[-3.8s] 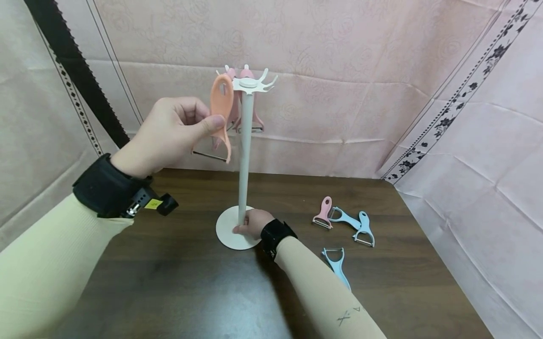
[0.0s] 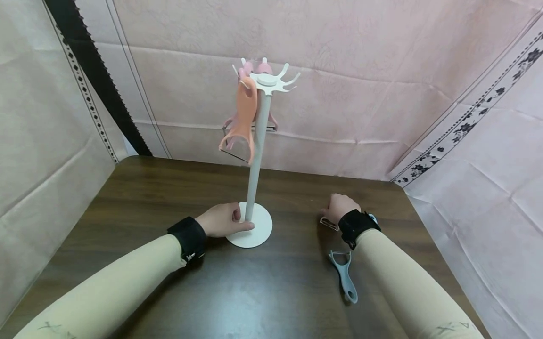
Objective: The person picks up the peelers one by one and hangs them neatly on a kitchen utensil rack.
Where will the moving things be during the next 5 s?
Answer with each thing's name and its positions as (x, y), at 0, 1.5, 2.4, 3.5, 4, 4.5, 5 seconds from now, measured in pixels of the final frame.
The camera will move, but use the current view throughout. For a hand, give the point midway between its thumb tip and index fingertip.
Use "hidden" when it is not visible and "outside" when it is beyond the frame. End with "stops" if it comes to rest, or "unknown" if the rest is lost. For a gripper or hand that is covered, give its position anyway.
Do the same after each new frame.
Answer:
pink peeler: (328, 222) hidden (314, 206) (299, 83) (295, 84) (288, 84) (285, 96)
light blue peeler: hidden (317, 199) (299, 199) stops
right hand: (323, 212) (314, 208) (318, 210) (290, 96) (285, 95) (284, 100) (281, 107)

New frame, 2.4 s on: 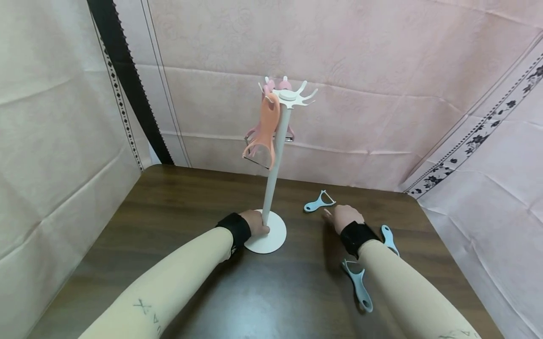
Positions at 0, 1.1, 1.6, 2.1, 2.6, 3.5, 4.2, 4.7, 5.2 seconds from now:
pink peeler: (327, 213) (315, 97) (310, 97) (304, 98) (300, 108) (299, 112) (298, 112) (300, 116) (300, 116)
right hand: (331, 217) (307, 108) (302, 108) (302, 112) (298, 118) (294, 121) (293, 122) (314, 118) (311, 187)

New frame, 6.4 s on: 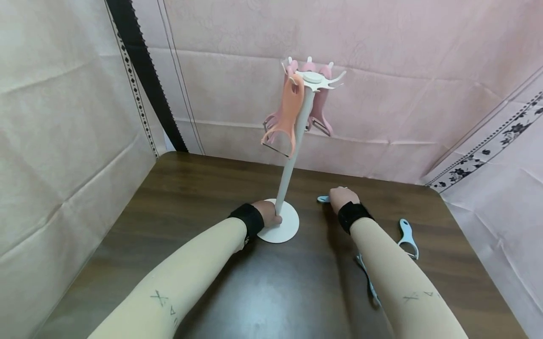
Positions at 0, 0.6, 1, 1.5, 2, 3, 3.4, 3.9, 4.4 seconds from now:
light blue peeler: (327, 199) (324, 199) (324, 200) (323, 203) (326, 204) (346, 129) (350, 91) stops
right hand: (333, 201) (330, 203) (330, 203) (330, 206) (333, 208) (348, 135) (348, 102) (348, 95) (345, 96)

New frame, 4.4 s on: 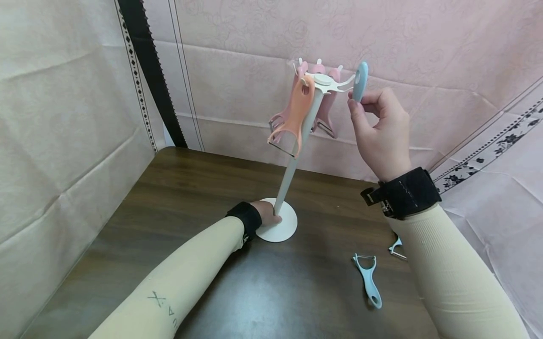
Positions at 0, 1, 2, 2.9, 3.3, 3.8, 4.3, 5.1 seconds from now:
light blue peeler: (359, 91) (353, 95) (345, 103) (336, 114) stops
right hand: (353, 100) (349, 103) (341, 110) (340, 121) (341, 184) (359, 259) (358, 269) (360, 274)

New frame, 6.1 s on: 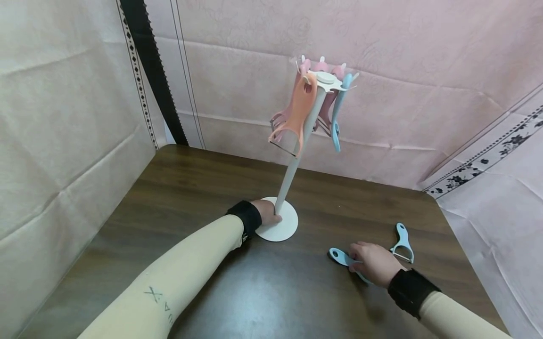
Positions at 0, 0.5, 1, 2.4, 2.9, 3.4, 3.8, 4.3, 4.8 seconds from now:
light blue peeler: (350, 262) (351, 263) (356, 223) (348, 142) (335, 124) (331, 124) (330, 123) (327, 123) (324, 125)
right hand: (349, 265) (348, 264) (354, 225) (352, 143) (339, 125) (334, 124) (334, 123) (331, 124) (328, 127)

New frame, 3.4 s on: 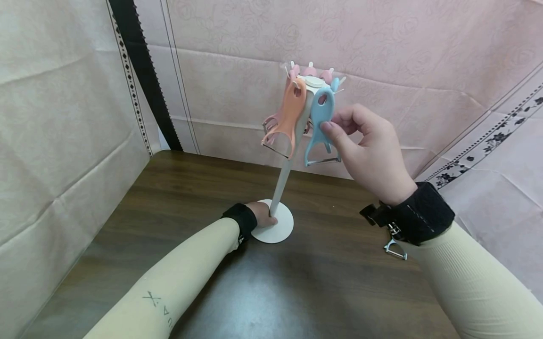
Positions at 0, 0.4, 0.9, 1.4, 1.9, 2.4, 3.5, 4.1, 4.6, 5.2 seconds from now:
light blue peeler: (321, 126) (320, 125) (318, 125) (315, 127) (310, 127) (308, 127) stops
light blue peeler: (395, 246) (395, 246) (395, 246) (395, 246) (395, 246) (395, 246) (395, 246) (391, 237) (385, 244) (389, 234)
right hand: (323, 126) (323, 125) (320, 126) (318, 129) (314, 130) (313, 130) (385, 198) (393, 229) (391, 226) (390, 225)

